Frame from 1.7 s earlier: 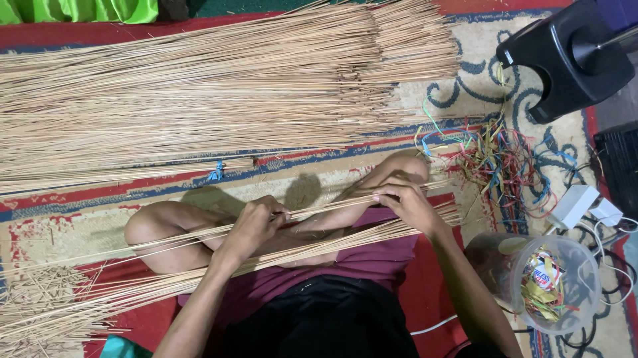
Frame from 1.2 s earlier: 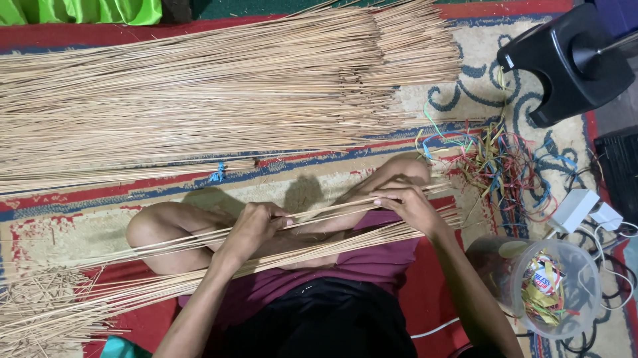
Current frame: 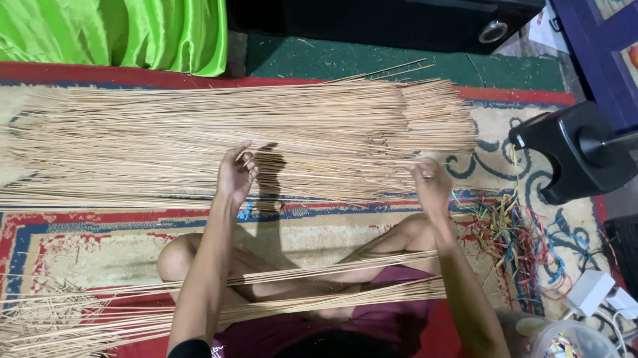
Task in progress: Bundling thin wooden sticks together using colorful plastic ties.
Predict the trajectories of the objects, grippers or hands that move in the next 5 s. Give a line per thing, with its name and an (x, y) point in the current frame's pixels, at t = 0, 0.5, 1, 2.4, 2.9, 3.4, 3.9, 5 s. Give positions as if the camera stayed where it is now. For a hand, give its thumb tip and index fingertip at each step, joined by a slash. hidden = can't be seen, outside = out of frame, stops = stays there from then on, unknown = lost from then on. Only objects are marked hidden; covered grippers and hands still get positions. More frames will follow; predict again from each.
single long thin wooden stick: (334, 157) (432, 206) (476, 235) (478, 289) (482, 284) (487, 283) (491, 268) (488, 265)
left hand: (240, 148)/(249, 143) (262, 189)/(282, 192) (283, 221)/(304, 218) (329, 285)/(343, 278) (330, 294)/(344, 285) (342, 283)/(349, 274) (336, 279)/(346, 272) (339, 270)/(350, 263)
right hand: (416, 163)/(418, 157) (460, 187)/(466, 183) (413, 210)/(407, 202) (397, 277)/(385, 278) (403, 273)/(393, 275) (400, 274)/(392, 272) (393, 263)/(385, 267) (395, 269)/(385, 267)

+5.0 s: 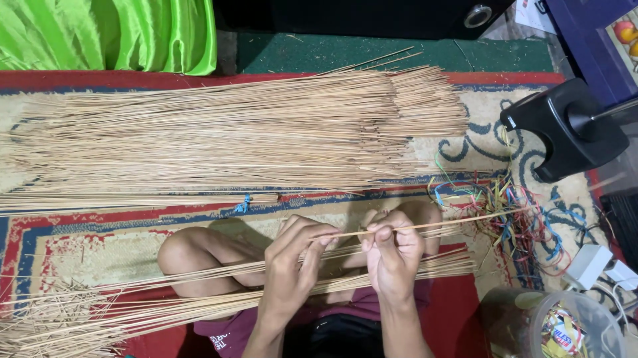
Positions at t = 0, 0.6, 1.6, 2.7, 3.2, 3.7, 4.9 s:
single long thin wooden stick: (469, 219) (469, 233) (454, 207) (425, 226) (390, 226) (347, 231) (330, 217)
left hand: (328, 236)/(339, 229) (327, 242)/(334, 251) (324, 232)/(331, 234) (307, 220)/(321, 227) (305, 222)/(315, 231) (314, 227)/(323, 234) (311, 216)/(319, 220)
right hand: (382, 231)/(373, 233) (377, 237)/(370, 235) (378, 223)/(361, 226) (369, 227)/(361, 227) (369, 227)/(362, 224) (369, 227)/(359, 226) (362, 215)/(356, 198)

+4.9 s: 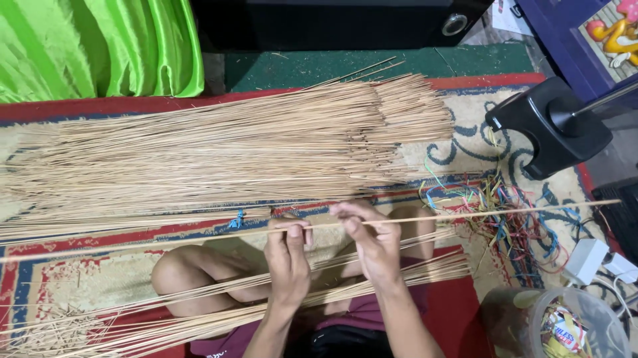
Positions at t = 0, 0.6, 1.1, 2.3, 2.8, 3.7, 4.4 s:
single long thin wooden stick: (314, 227) (335, 223) (377, 213) (329, 235) (284, 253) (285, 234) (244, 246)
left hand: (296, 227)/(304, 230) (294, 224)/(301, 232) (309, 227)/(312, 227) (297, 239)/(304, 241) (251, 259)/(262, 256) (283, 242)/(282, 234) (265, 252)/(283, 244)
right hand: (345, 223)/(339, 207) (369, 220)/(358, 220) (364, 216)/(356, 217) (350, 232)/(343, 232) (333, 237)/(327, 238) (335, 217)/(327, 216) (361, 209)/(353, 211)

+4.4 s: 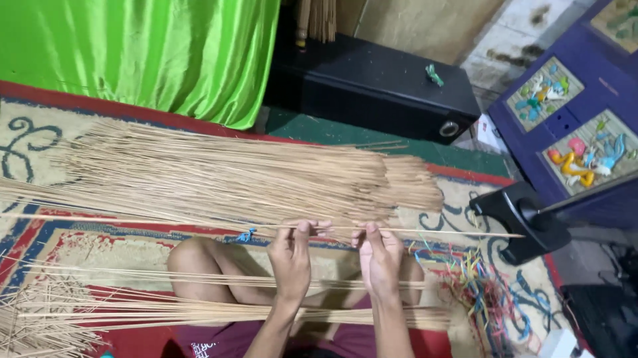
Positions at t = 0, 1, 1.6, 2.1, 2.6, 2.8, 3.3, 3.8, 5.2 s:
single long thin wooden stick: (279, 227) (301, 205) (301, 215) (296, 219) (288, 219) (285, 218) (273, 214) (257, 212) (258, 213)
left hand: (304, 223)/(315, 224) (282, 200)/(294, 204) (316, 210)/(322, 213) (323, 219)/(330, 221) (316, 219)/(323, 222) (322, 221)/(330, 222) (320, 220)/(330, 221) (344, 228)/(347, 224) (349, 218)/(353, 216)
right hand: (370, 225)/(363, 227) (362, 247)/(360, 207) (376, 230)/(366, 227) (374, 231)/(367, 228) (385, 233)/(377, 230) (383, 233)/(373, 231) (400, 235)/(388, 231) (375, 243)/(373, 238) (380, 219)/(369, 227)

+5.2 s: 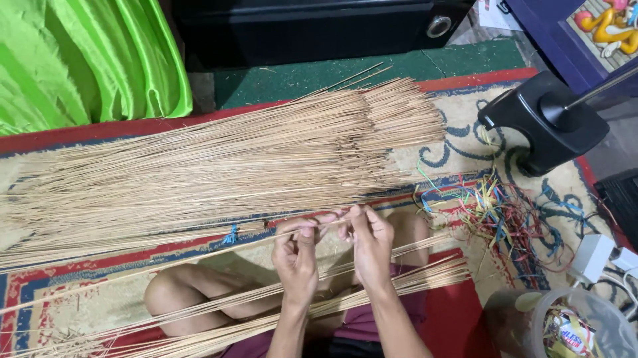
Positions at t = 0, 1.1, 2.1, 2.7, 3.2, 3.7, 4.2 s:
single long thin wooden stick: (189, 262) (99, 302) (162, 260) (185, 216) (202, 250) (193, 265) (194, 277)
left hand: (309, 229)/(314, 224) (296, 281)/(304, 268) (349, 246)/(343, 230) (261, 239)/(239, 193) (271, 238)/(283, 231) (260, 246)/(275, 241) (259, 253)/(276, 250)
right hand: (355, 208)/(345, 219) (339, 268)/(331, 279) (377, 227)/(370, 226) (402, 202)/(399, 203) (345, 229)/(342, 223) (335, 250)/(332, 244) (333, 279)/(328, 284)

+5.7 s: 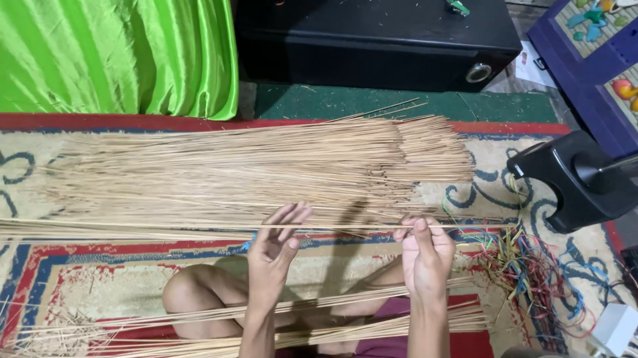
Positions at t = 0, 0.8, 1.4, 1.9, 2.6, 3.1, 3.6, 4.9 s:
single long thin wooden stick: (244, 226) (250, 257) (236, 275) (236, 265) (216, 257) (212, 255) (207, 254) (214, 256)
left hand: (298, 241)/(292, 205) (328, 260)/(326, 253) (336, 269)/(339, 263) (343, 267)/(341, 259) (343, 258)/(351, 252) (295, 251)/(311, 246) (287, 254)/(296, 247) (324, 257)/(329, 255)
right hand: (420, 223)/(411, 225) (374, 263)/(368, 255) (408, 260)/(398, 252) (401, 266)/(401, 256) (406, 260)/(403, 259) (404, 255)/(403, 252) (383, 261)/(377, 258) (398, 261)/(396, 258)

